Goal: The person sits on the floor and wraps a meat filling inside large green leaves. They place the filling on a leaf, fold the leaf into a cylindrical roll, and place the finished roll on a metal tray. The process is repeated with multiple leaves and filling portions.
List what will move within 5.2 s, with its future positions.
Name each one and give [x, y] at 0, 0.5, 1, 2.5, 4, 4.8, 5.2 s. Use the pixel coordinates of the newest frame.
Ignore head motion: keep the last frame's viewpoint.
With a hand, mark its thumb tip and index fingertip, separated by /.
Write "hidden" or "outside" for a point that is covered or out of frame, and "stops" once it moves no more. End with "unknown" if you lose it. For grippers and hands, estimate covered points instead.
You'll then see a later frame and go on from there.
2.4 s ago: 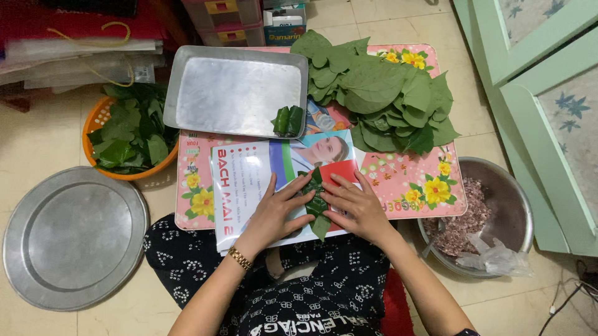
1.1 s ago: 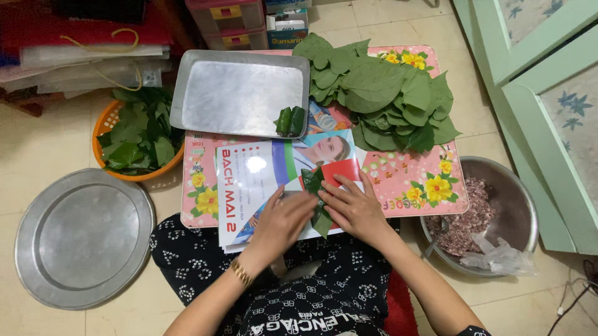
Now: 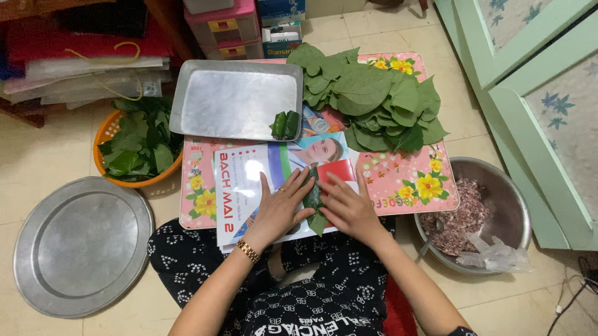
metal spoon: [431, 239] [431, 239] [435, 221] [452, 213] [326, 182] [450, 234] [444, 235]
portion of minced meat filling: hidden hidden hidden [443, 201] [309, 173] [318, 174] [312, 173]
left hand: [314, 212]/[312, 179] [313, 210]/[311, 193] [312, 209]/[311, 189] [311, 210]/[312, 190] [314, 214]/[312, 196] [318, 213]/[318, 197] [315, 214]/[312, 199]
right hand: [323, 210]/[323, 197] [357, 232]/[355, 223] [422, 242]/[424, 227] [476, 231]/[467, 224] [355, 207]/[350, 197] [442, 243]/[453, 238] [409, 219]/[411, 207]

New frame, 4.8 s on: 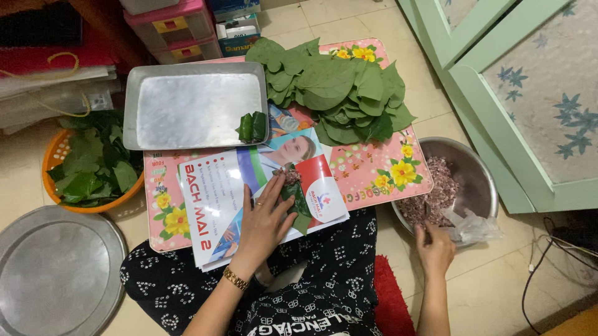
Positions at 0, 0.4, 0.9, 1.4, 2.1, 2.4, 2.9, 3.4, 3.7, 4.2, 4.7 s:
dark green wrapping leaf: [295, 199] [290, 200] [286, 203] [283, 201] [286, 204] [288, 203] [297, 179] stops
metal spoon: [425, 217] [420, 219] [412, 222] stops
left hand: [294, 217]/[292, 201] [291, 218]/[286, 203] [287, 220]/[283, 204] [282, 210]/[277, 200] [279, 186]/[275, 179] [275, 191]/[268, 172] [316, 196]/[315, 184] [330, 201]/[331, 190] [327, 202]/[329, 191] [308, 200]/[308, 187] [271, 186]/[269, 176]
right hand: [418, 227]/[428, 221] [385, 211]/[385, 199] [294, 180]/[291, 170] [301, 173]/[292, 166] [286, 185]/[280, 175] [304, 179]/[297, 167] [435, 187]/[436, 184] [413, 184]/[417, 178] [413, 181]/[415, 182] [442, 181]/[440, 179] [338, 188]/[331, 182]

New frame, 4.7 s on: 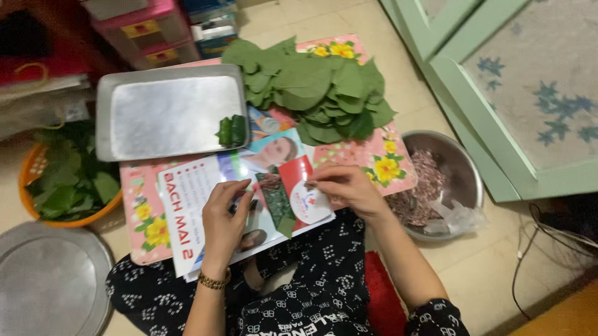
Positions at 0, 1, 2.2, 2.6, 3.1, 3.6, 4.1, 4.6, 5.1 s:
dark green wrapping leaf: [278, 202] [263, 208] [271, 204] [270, 205] [264, 210] stops
portion of minced meat filling: [270, 183] [259, 187] [267, 186] [266, 186] [264, 190] [263, 196] hidden hidden hidden
left hand: [250, 193]/[248, 182] [260, 204]/[246, 179] [251, 180]/[248, 179] [254, 178]/[251, 176] [269, 196]/[256, 176] [272, 209]/[257, 172] [270, 204]/[260, 178] [265, 201]/[260, 179] [270, 205]/[263, 185]
right hand: [320, 188]/[312, 182] [272, 190]/[266, 176] [279, 179]/[278, 176] [278, 188]/[276, 182] [279, 188]/[274, 165] [277, 196]/[272, 188] [275, 198]/[273, 190] [274, 204]/[273, 199] [279, 201]/[273, 186]

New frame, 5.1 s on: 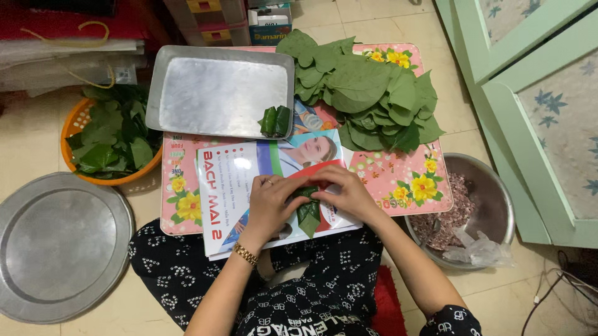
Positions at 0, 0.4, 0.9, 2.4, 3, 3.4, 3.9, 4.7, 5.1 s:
dark green wrapping leaf: [307, 205] [306, 205] [305, 206] [307, 215] [303, 211] [307, 211] [306, 210] [303, 218] [312, 221]
left hand: [307, 200]/[305, 178] [299, 200]/[297, 182] [299, 202]/[298, 184] [302, 205]/[309, 191] [300, 207]/[299, 190] [301, 210]/[304, 193] [304, 214]/[303, 194] [303, 215]/[305, 200] [305, 227]/[310, 212]
right hand: [315, 197]/[312, 181] [314, 201]/[311, 188] [314, 203]/[313, 189] [313, 207]/[316, 199] [310, 210]/[310, 204] [312, 207]/[312, 194] [310, 212]/[312, 200] [309, 222]/[310, 217] [333, 218]/[331, 209]

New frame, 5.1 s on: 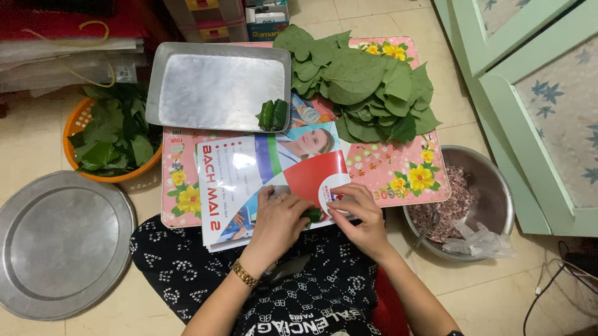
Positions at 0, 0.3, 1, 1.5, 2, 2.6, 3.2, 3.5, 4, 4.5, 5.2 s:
dark green wrapping leaf: [312, 215] [317, 219] [298, 193] [284, 189] [280, 181] [278, 171] [280, 173] [278, 169] [280, 170] [277, 172] [277, 175]
left hand: [306, 221]/[311, 206] [306, 227]/[314, 212] [308, 201]/[299, 186] [295, 193]/[292, 180] [291, 186]/[284, 171] [278, 177]/[275, 167] [283, 178]/[285, 165] [280, 176]/[280, 162] [280, 177]/[281, 163] [282, 179]/[280, 164] [282, 181]/[281, 167]
right hand: [333, 211]/[330, 202] [341, 213]/[337, 203] [318, 191]/[311, 179] [309, 186]/[302, 170] [303, 187]/[290, 166] [304, 177]/[301, 157] [306, 178]/[296, 167] [304, 183]/[296, 160] [302, 180]/[297, 170] [302, 186]/[296, 170] [301, 189]/[291, 170]

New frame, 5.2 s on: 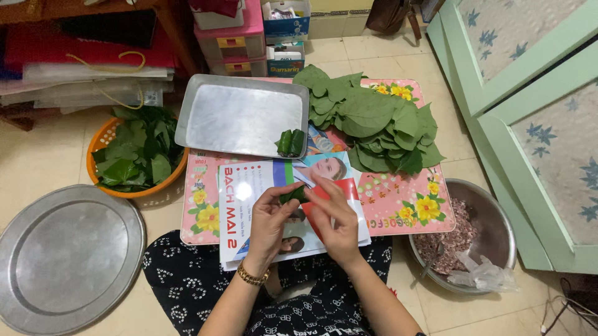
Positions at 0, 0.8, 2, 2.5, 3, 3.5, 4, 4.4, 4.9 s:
dark green wrapping leaf: [293, 195] [293, 191] [266, 135] [274, 137] [280, 139] stops
large pale green leaf: [366, 113] [366, 113] [366, 113] [366, 113] [366, 113] [371, 113] [404, 141] [408, 176] [430, 184]
left hand: [295, 202]/[294, 188] [294, 199]/[291, 184] [264, 137]/[262, 134] [274, 137]/[269, 135] [286, 124]/[279, 121] [343, 117]/[339, 117] [361, 154]/[360, 149] [352, 174]/[349, 174] [370, 173]/[362, 171]
right hand: [314, 209]/[306, 191] [305, 208]/[309, 182] [320, 182]/[320, 160] [331, 190]/[330, 171] [371, 178]/[364, 178] [379, 181]/[380, 202] [377, 164]/[382, 148] [359, 182]/[360, 173] [428, 172]/[424, 165]

